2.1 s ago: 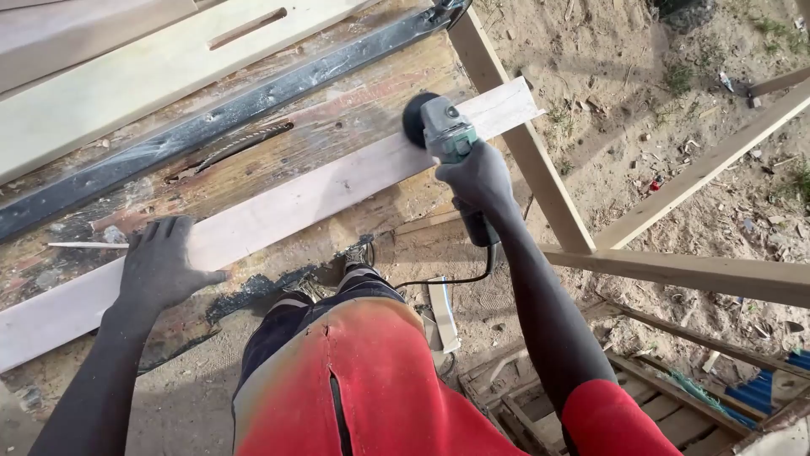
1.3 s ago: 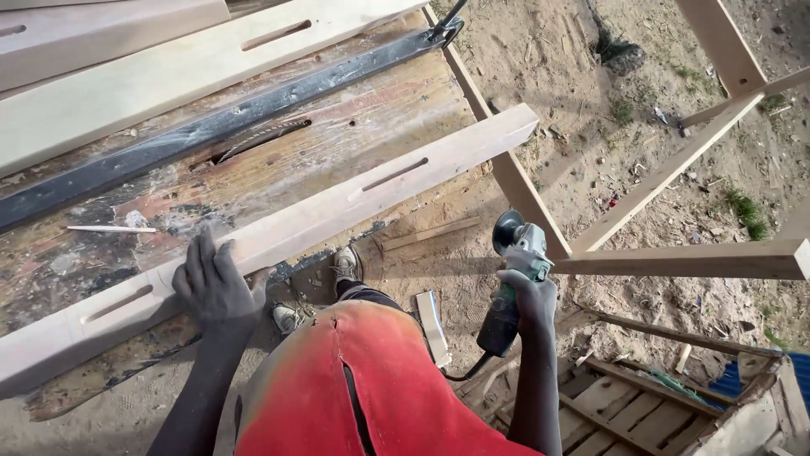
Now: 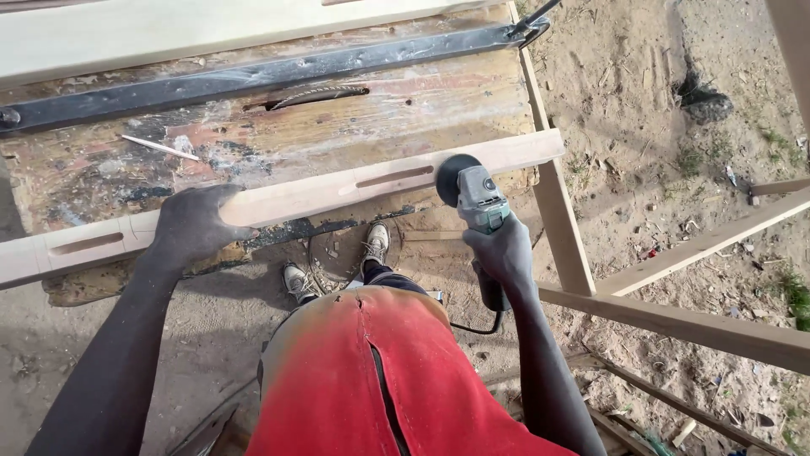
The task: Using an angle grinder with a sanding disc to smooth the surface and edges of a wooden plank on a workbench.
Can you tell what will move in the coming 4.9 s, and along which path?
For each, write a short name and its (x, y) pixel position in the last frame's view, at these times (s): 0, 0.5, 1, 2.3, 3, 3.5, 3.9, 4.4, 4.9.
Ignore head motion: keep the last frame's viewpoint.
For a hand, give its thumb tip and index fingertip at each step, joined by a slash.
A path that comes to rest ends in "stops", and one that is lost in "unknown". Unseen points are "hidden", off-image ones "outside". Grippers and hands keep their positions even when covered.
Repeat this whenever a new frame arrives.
green and grey angle grinder: (483, 222) (506, 200) (558, 180) (523, 189) (512, 199) (498, 190) (483, 186) (558, 191) (587, 174)
pale wooden plank with two slots: (253, 208) (252, 211) (244, 213) (253, 219) (251, 215) (256, 213) (271, 212) (281, 208) (270, 197)
left hand: (252, 236)/(238, 193) (260, 233)/(243, 192) (253, 234)/(244, 191) (263, 232)/(244, 204) (266, 233)/(243, 200) (264, 233)/(244, 197) (278, 231)/(254, 195) (287, 230)/(253, 188) (270, 224)/(254, 200)
right hand: (466, 238)/(484, 229) (492, 211)/(500, 212) (540, 189)/(543, 184) (493, 199)/(510, 196) (481, 207)/(502, 205) (477, 200)/(494, 191) (464, 205)/(478, 195) (548, 206)/(548, 201) (571, 182)/(577, 189)

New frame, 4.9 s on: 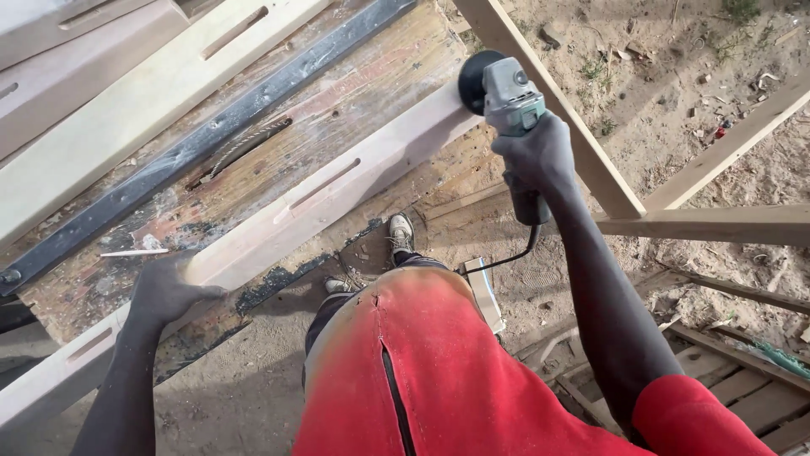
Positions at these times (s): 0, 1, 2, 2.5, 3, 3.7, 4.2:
green and grey angle grinder: (516, 129) (538, 127) (443, 187) (531, 116) (381, 196) (327, 244) (389, 230)
pale wooden plank with two slots: (221, 263) (226, 292) (234, 290) (231, 285) (220, 276) (231, 270) (222, 275)
left hand: (228, 290)/(210, 270) (229, 307)/(209, 282) (236, 308)/(213, 284) (225, 312)/(213, 269) (238, 290)/(200, 256) (228, 303)/(193, 277) (175, 339)/(134, 326)
right hand: (501, 145)/(511, 150) (518, 148)/(530, 143) (439, 210)/(447, 210) (519, 135)/(521, 128) (384, 218)/(393, 211) (324, 278)/(334, 256) (378, 248)/(381, 231)

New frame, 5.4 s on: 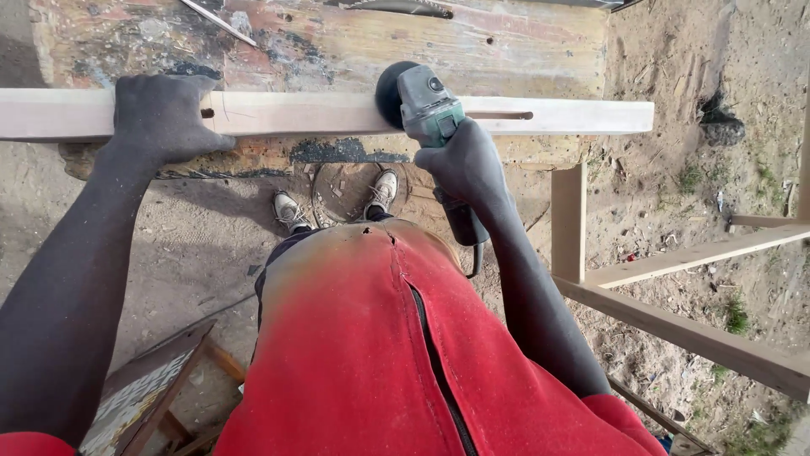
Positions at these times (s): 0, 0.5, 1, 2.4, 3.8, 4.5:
green and grey angle grinder: (439, 142) (507, 148) (547, 156) (606, 155) (446, 155) (421, 158)
pale wooden plank with two slots: (323, 113) (319, 113) (318, 113) (383, 114) (396, 110) (395, 105)
left hand: (237, 147)/(216, 98) (235, 144)/(203, 106) (236, 144)/(210, 97) (294, 135)/(283, 99) (220, 148)/(185, 81) (205, 143)/(187, 91)
right hand: (428, 160)/(437, 159) (483, 159)/(491, 151) (524, 163)/(532, 156) (574, 158)/(589, 157) (429, 176)/(438, 168) (406, 178)/(414, 178)

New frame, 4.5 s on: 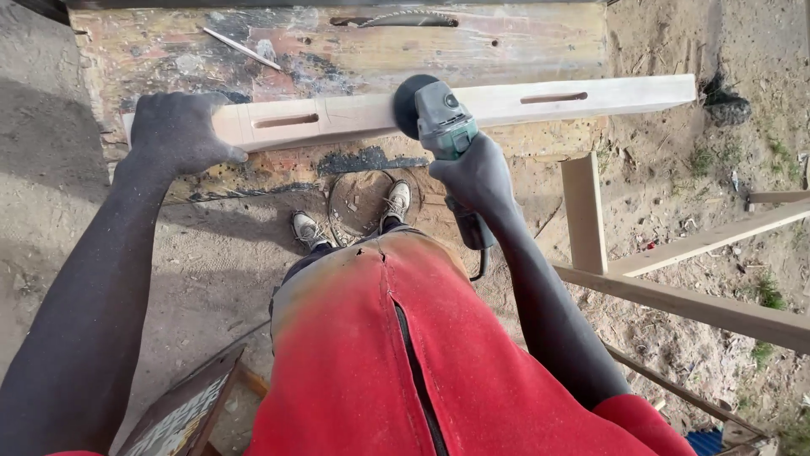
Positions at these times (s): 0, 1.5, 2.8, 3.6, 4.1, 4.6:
green and grey angle grinder: (452, 152) (574, 121) (416, 145) (452, 160) (548, 161) (563, 162)
pale wooden plank with two slots: (418, 109) (412, 100) (422, 122) (409, 134) stops
left hand: (247, 161)/(227, 115) (231, 132)/(191, 100) (235, 165)/(228, 128) (233, 159)/(231, 130) (245, 163)/(236, 131) (246, 176)/(239, 131)
right hand: (440, 172)/(446, 172) (554, 136)/(559, 127) (404, 167)/(409, 163) (444, 180)/(449, 179) (526, 177)/(529, 167) (540, 176)/(545, 165)

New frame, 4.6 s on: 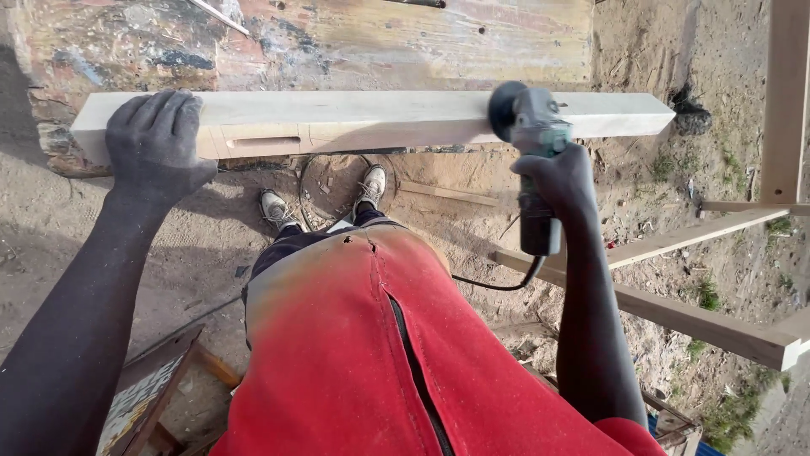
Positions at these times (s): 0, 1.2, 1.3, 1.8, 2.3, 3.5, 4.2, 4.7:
green and grey angle grinder: (539, 158) (607, 148) (555, 140) (507, 131) (422, 124) (394, 121) (262, 138) (328, 126)
pale wooden plank with two slots: (386, 122) (389, 110) (391, 100) (400, 87) (407, 83) (415, 88) stops
left hand: (200, 148)/(193, 97) (208, 150)/(187, 95) (198, 135)/(187, 80) (197, 119)/(185, 78) (177, 125)/(74, 30) (431, 197)/(421, 193) (262, 223)/(265, 221) (26, 148)/(25, 140)
right hand: (515, 172)/(521, 160) (587, 154)/(595, 148) (533, 149)/(539, 139) (487, 141)/(489, 127) (395, 134)/(405, 123) (362, 145)/(379, 146) (250, 177)/(257, 164) (297, 152)/(313, 149)

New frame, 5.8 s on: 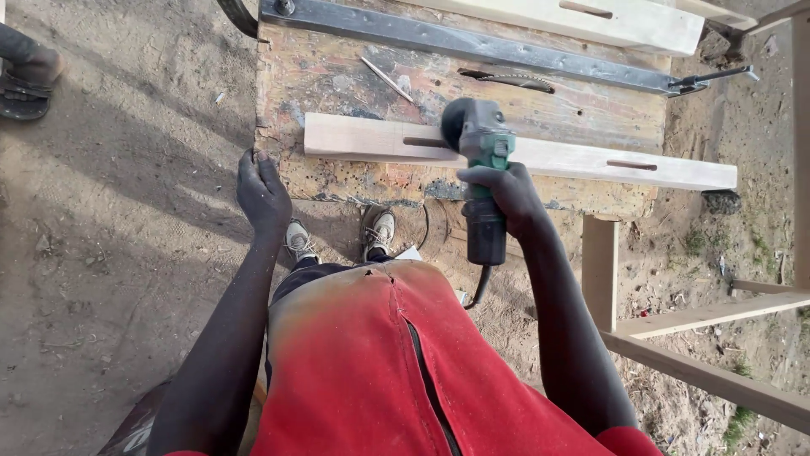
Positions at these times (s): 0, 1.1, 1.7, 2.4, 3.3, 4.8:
green and grey angle grinder: (486, 171) (471, 189) (518, 182) (541, 187) (489, 190) (430, 172)
left hand: (260, 155)/(256, 149) (261, 156)/(257, 150) (260, 158)/(254, 152) (261, 158)/(256, 151) (424, 222)/(394, 199) (453, 213)/(425, 186)
right hand: (456, 175)/(462, 181) (445, 172)/(451, 196) (493, 173)/(501, 190) (511, 191)/(521, 196) (459, 203)/(470, 204) (408, 173)/(417, 186)

